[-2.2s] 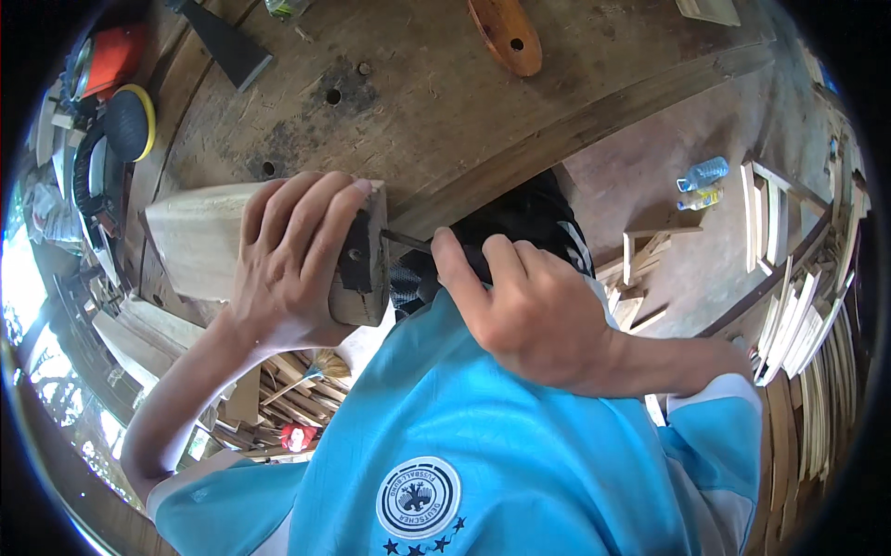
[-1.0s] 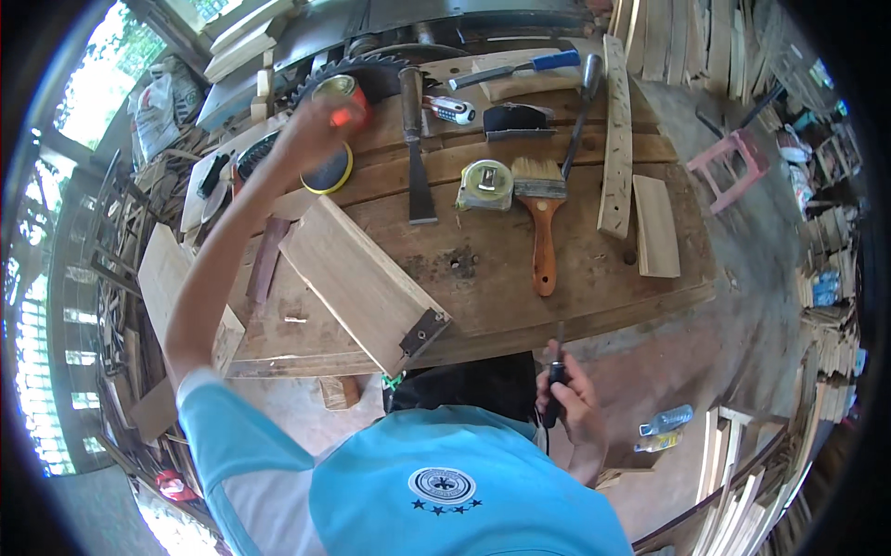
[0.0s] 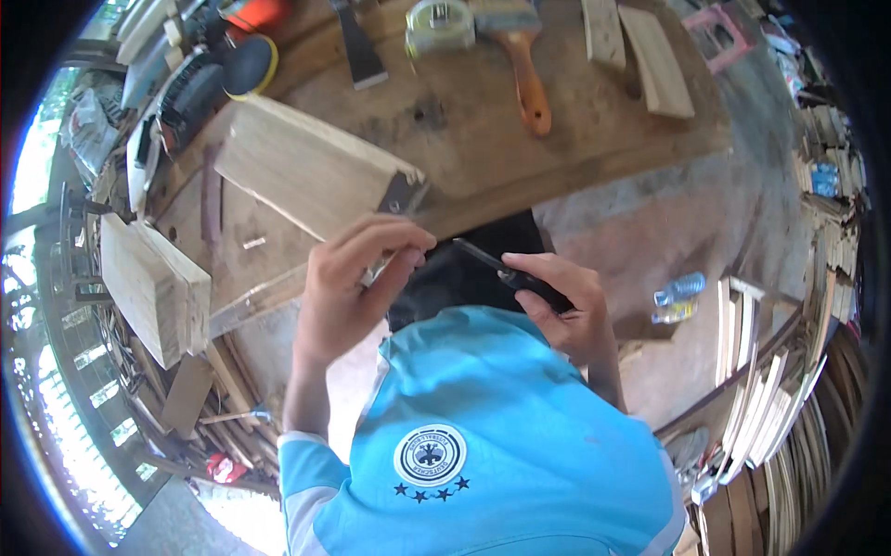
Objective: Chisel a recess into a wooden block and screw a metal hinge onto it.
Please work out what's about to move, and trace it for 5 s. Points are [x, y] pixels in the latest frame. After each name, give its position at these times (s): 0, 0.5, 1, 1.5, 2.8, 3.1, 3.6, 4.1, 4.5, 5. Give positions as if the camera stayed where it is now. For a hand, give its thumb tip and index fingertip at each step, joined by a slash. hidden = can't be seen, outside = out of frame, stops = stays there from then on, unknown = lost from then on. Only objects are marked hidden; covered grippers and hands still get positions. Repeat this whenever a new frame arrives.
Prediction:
wooden block with metal hinge: [315, 170] [315, 170] [315, 170] [315, 170] [315, 170] [322, 177] [319, 170] [282, 188] [305, 180] [310, 178]
black-handled screwdriver: [515, 277] [501, 320] [515, 300] [519, 272] [501, 249] [503, 238] [507, 212] [500, 208] [478, 222] [481, 219]
small metal screw: [436, 243] [439, 304] [456, 276] [464, 236] hidden hidden hidden hidden hidden hidden
left hand: [409, 253]/[422, 239] [427, 306]/[437, 292] [446, 276]/[454, 267] [470, 244]/[479, 233] [435, 204]/[446, 201] [437, 198]/[446, 193] [429, 196]/[439, 201] [430, 289]/[432, 259] [394, 165]/[386, 150] [399, 170]/[394, 152]
right hand: [524, 294]/[516, 256] [507, 339]/[494, 312] [527, 318]/[517, 291] [528, 289]/[521, 265] [508, 260]/[508, 240] [509, 257]/[507, 234] [542, 231]/[549, 213] [527, 233]/[538, 210] [507, 236]/[513, 215] [488, 235]/[481, 243]

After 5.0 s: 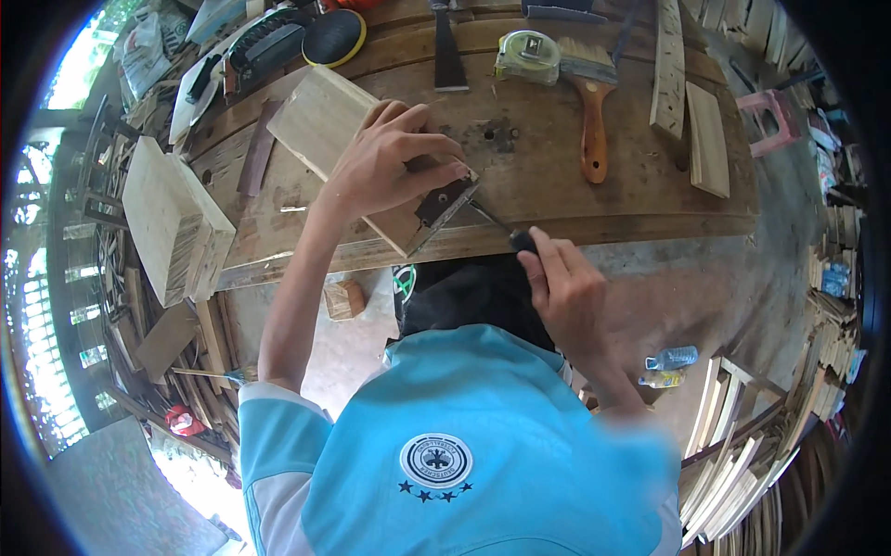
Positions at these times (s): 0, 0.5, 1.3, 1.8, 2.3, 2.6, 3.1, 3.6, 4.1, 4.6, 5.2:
wooden block with metal hinge: [368, 157] [371, 158] [398, 181] [403, 185] [400, 185] [402, 183] [397, 186] [391, 184] [387, 179] [388, 172] [381, 171]
black-handled screwdriver: [521, 240] [516, 254] [538, 294] [513, 319] [511, 317] [515, 317] [516, 312] [519, 308] [505, 295] [512, 274] [515, 267]
left hand: [456, 174]/[454, 155] [461, 183]/[460, 162] [458, 175]/[451, 164] [443, 176]/[445, 165] [470, 196]/[473, 182] [460, 206]/[473, 194] [460, 209]/[471, 197] [461, 209]/[470, 197] [471, 244]/[482, 198] [469, 259]/[488, 194] [454, 247]/[470, 190]
right hand: [525, 258]/[515, 263] [520, 260]/[504, 262] [542, 303]/[543, 278] [508, 332]/[520, 301] [506, 330]/[522, 297] [510, 331]/[523, 301] [516, 323]/[515, 306] [520, 312]/[504, 313] [500, 300]/[498, 289] [522, 284]/[528, 248] [506, 283]/[511, 257]

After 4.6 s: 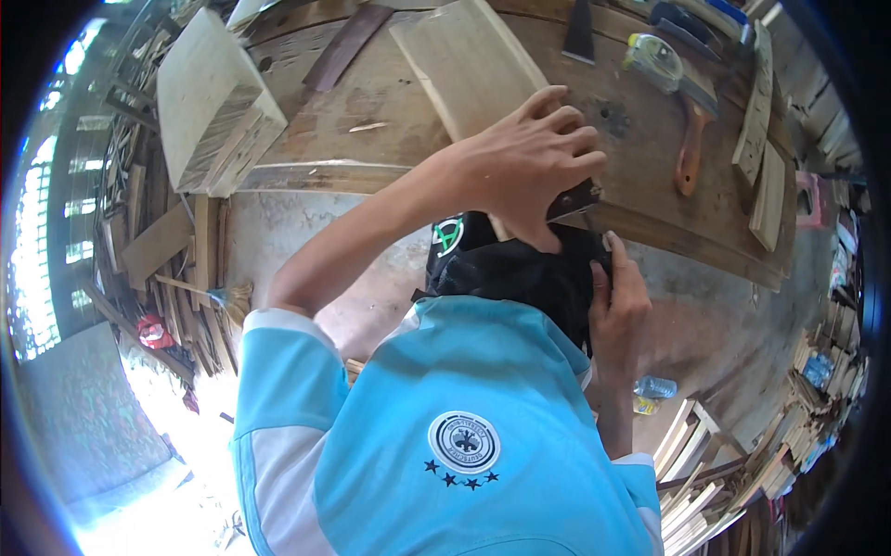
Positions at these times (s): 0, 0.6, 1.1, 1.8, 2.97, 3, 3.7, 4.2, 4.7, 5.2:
wooden block with metal hinge: [494, 108] [494, 104] [496, 102] [496, 101] [494, 98] [494, 97] [516, 107] stops
black-handled screwdriver: [600, 250] [589, 243] [580, 256] [588, 247] [571, 250] [568, 250] [700, 148] stops
yellow and clear tape measure: [654, 63] [654, 63] [654, 63] [654, 63] [654, 63] [654, 63] [656, 60] [628, 257] [552, 308] [699, 277]
left hand: [552, 223]/[593, 165] [543, 205]/[580, 155] [536, 205]/[574, 159] [537, 210]/[575, 162] [535, 207]/[572, 167] [534, 208]/[571, 168] [640, 78]/[649, 24] [593, 283]/[636, 217] [505, 285]/[515, 268] [351, 151]/[362, 151]
right hand: [591, 265]/[609, 232] [579, 259]/[589, 235] [573, 256]/[569, 235] [586, 259]/[596, 232] [563, 215]/[552, 242] [563, 217]/[552, 245] [706, 148]/[731, 128] [585, 272]/[649, 202] [533, 322]/[559, 293] [657, 292]/[714, 254]

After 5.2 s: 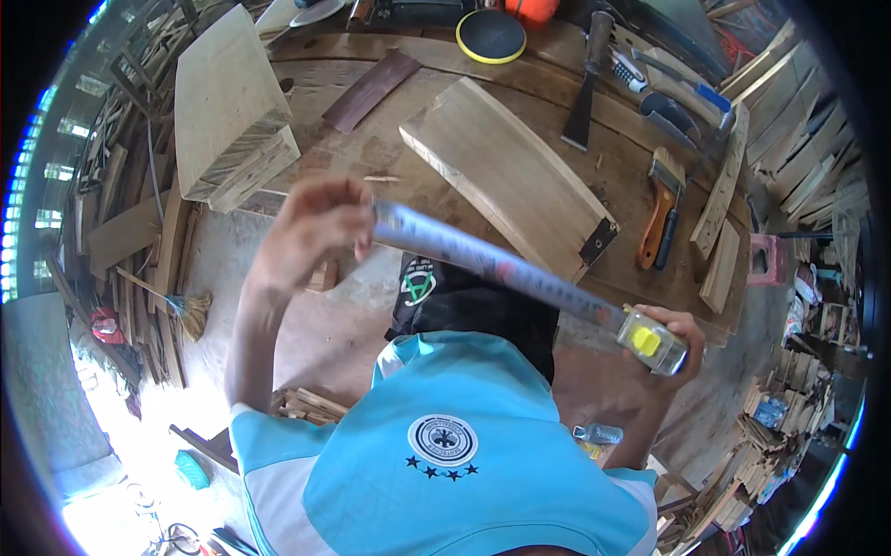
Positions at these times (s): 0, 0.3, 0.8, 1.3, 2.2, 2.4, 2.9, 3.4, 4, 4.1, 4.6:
yellow and clear tape measure: [651, 342] [615, 311] [610, 308] [623, 307] [620, 309] [617, 303] [648, 319] [618, 302] [626, 311] [625, 310] [611, 297]
left hand: [377, 209]/[384, 208] [382, 106]/[389, 110] [387, 137]/[393, 137] [366, 133]/[372, 132] [351, 122]/[356, 124] [384, 135]/[389, 135] [340, 118]/[346, 114] [375, 130]/[381, 129] stops
right hand: [614, 350]/[665, 321] [588, 316]/[630, 290] [581, 315]/[622, 284] [595, 318]/[635, 285] [587, 316]/[630, 290] [584, 313]/[628, 286] [616, 326]/[653, 303] [588, 308]/[629, 279] [600, 316]/[639, 291] [600, 315]/[638, 289] [583, 303]/[625, 277]

